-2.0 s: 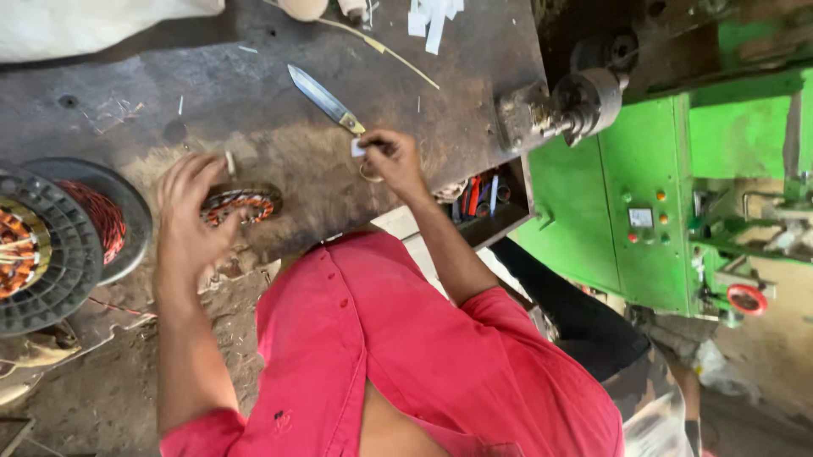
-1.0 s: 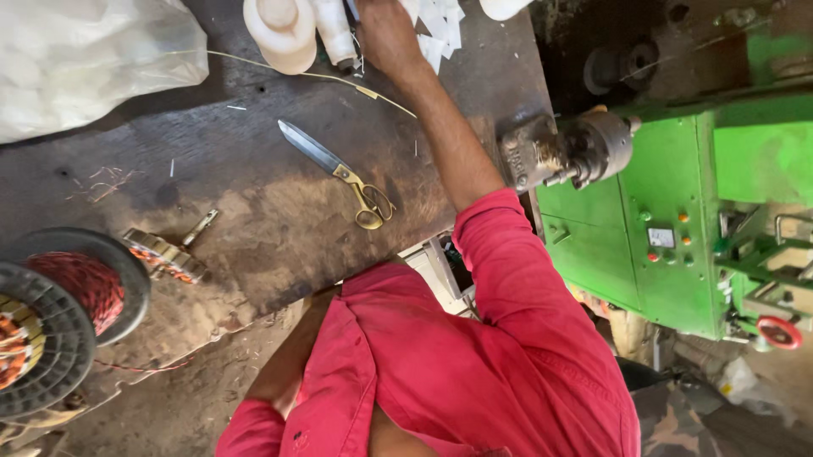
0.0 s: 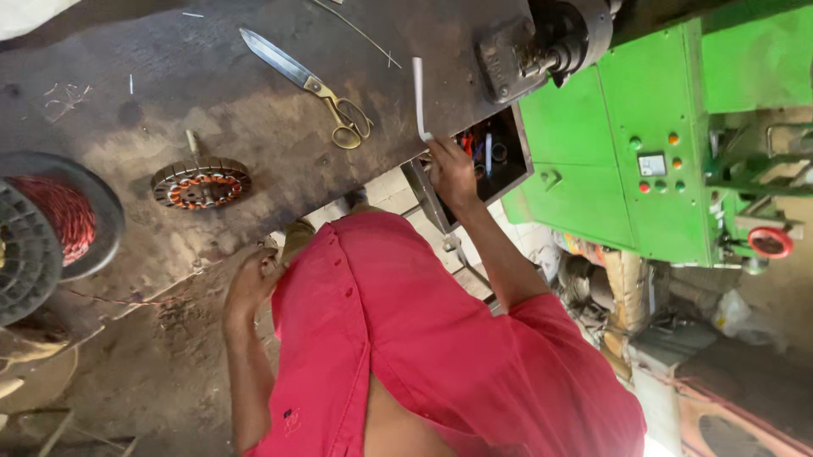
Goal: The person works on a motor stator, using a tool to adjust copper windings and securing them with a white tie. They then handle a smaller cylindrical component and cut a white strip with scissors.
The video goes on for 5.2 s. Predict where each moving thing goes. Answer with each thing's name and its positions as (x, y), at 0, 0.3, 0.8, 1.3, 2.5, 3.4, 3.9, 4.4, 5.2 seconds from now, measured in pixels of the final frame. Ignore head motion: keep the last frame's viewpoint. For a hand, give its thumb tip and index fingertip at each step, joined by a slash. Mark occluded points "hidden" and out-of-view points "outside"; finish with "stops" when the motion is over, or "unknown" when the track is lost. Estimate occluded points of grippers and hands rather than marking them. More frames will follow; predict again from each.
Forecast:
brass-handled scissors: (315, 86) (315, 86) (315, 86) (315, 86) (372, 86) (326, 76) (334, 79) (333, 85) (328, 115)
long white strip: (419, 99) (378, 87) (341, 131) (356, 123) (314, 118) (287, 124) (285, 137) (321, 129) (319, 159)
small white paper piece: hidden hidden (369, 156) (336, 174) (291, 176) hidden hidden (336, 183) (343, 188)
left hand: (288, 263)/(277, 245) (363, 187)/(352, 170) (345, 175)/(331, 164) (338, 182)/(327, 168) (295, 184)/(281, 177) (309, 186)/(298, 181) (307, 183)/(296, 179) (329, 188)/(322, 177) (339, 195)/(328, 187)
right hand: (433, 151)/(430, 136) (398, 136)/(396, 133) (375, 159)/(372, 146) (342, 170)/(333, 164) (384, 113)/(394, 117) (316, 160)/(318, 131) (320, 157)/(325, 128) (331, 136)/(330, 123) (322, 157)/(322, 140)

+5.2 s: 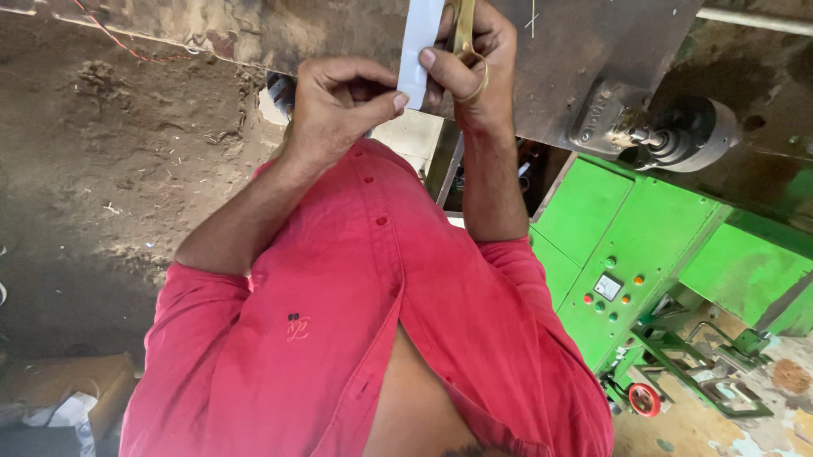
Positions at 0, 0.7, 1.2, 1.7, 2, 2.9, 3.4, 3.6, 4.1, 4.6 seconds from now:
brass-handled scissors: (465, 18) (434, 106) (411, 106) (411, 103) (413, 101) (412, 102) (406, 98) (405, 100) (417, 86) (424, 86)
long white strip: (418, 48) (393, 12) (400, 12) (395, 15) (396, 17) (397, 3) outside outside outside outside
small white paper piece: (410, 96) (391, 44) (395, 34) (392, 35) (396, 33) hidden hidden hidden hidden hidden
left hand: (401, 99)/(398, 83) (378, 46)/(369, 32) (382, 38)/(371, 22) (380, 40)/(368, 25) (381, 43)/(370, 25) (367, 32)/(371, 24) outside outside (407, 22)/(382, 5) (417, 28)/(393, 11)
right hand: (426, 49)/(437, 34) (446, 176)/(417, 148) (423, 179)/(405, 146) (397, 159)/(405, 147) (396, 152)/(406, 146) (400, 160)/(406, 153) (391, 153)/(401, 145) (389, 154)/(398, 142) (409, 161)/(407, 127) (393, 137)/(406, 113)

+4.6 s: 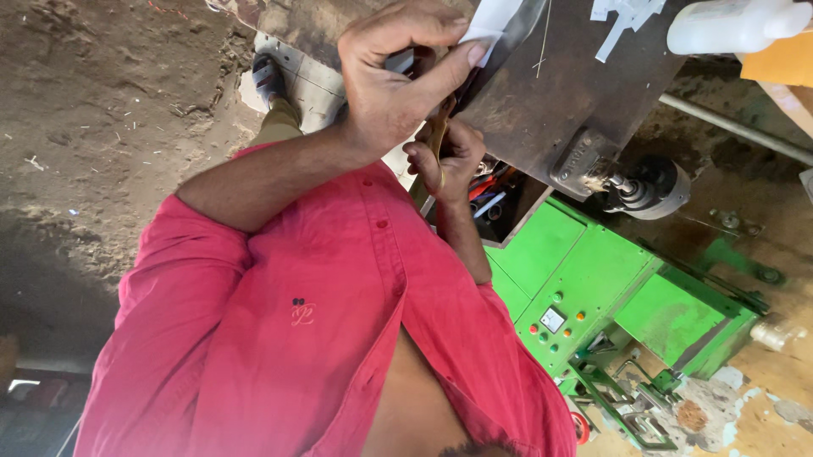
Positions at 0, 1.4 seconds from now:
left hand: (474, 50)/(460, 30) (476, 49)/(480, 6)

